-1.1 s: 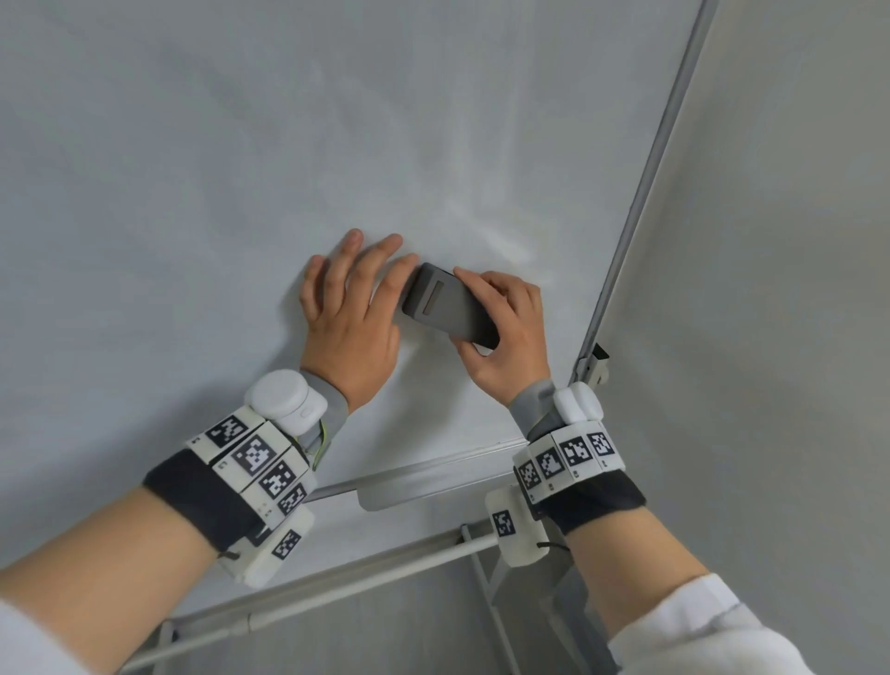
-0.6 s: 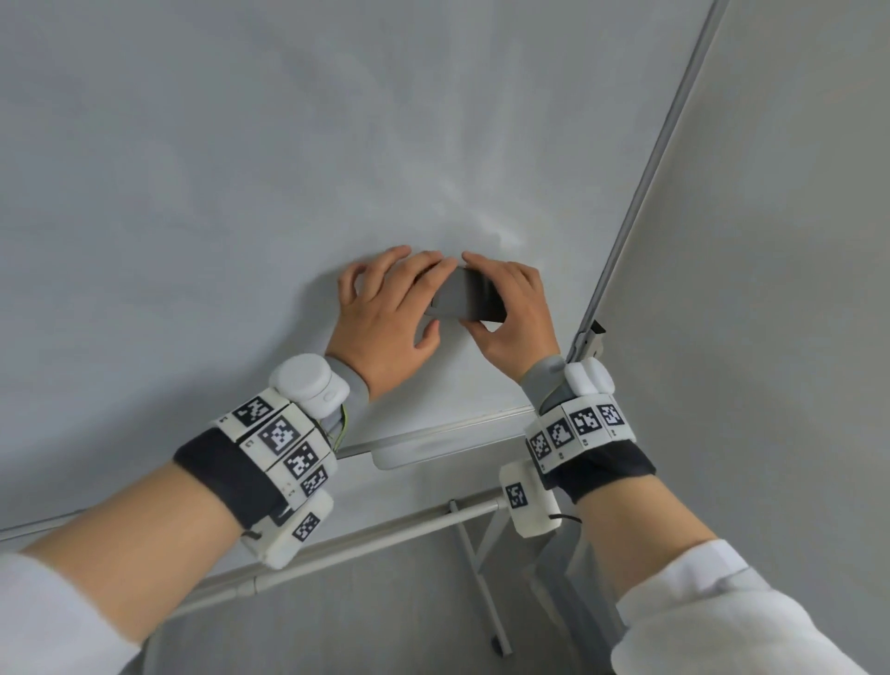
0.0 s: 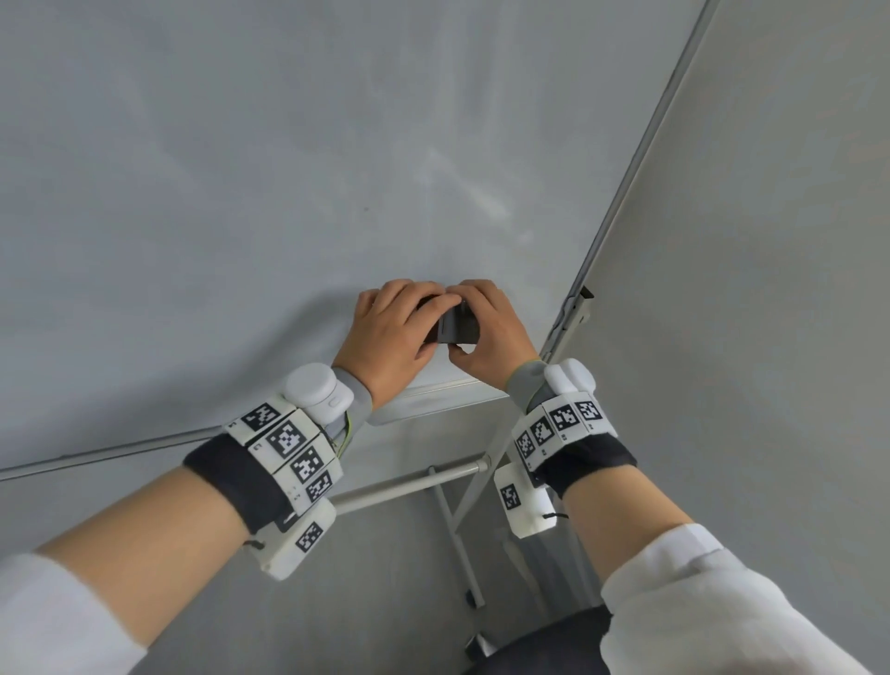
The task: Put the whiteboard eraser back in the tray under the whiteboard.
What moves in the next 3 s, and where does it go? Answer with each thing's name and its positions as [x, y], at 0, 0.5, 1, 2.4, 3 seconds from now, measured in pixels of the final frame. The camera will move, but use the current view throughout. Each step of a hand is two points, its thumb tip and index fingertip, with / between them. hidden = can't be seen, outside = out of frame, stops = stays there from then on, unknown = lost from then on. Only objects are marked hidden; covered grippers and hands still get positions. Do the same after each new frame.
dark gray whiteboard eraser: [445, 319] [454, 346] [455, 382] [438, 393] [433, 395]
left hand: [428, 344]/[451, 297] [435, 381]/[458, 316] [432, 393]/[441, 366] [409, 404]/[413, 398] [403, 404]/[408, 399]
right hand: [450, 346]/[445, 297] [454, 369]/[461, 323] [464, 406]/[474, 366] [453, 409]/[462, 384] [451, 410]/[463, 387]

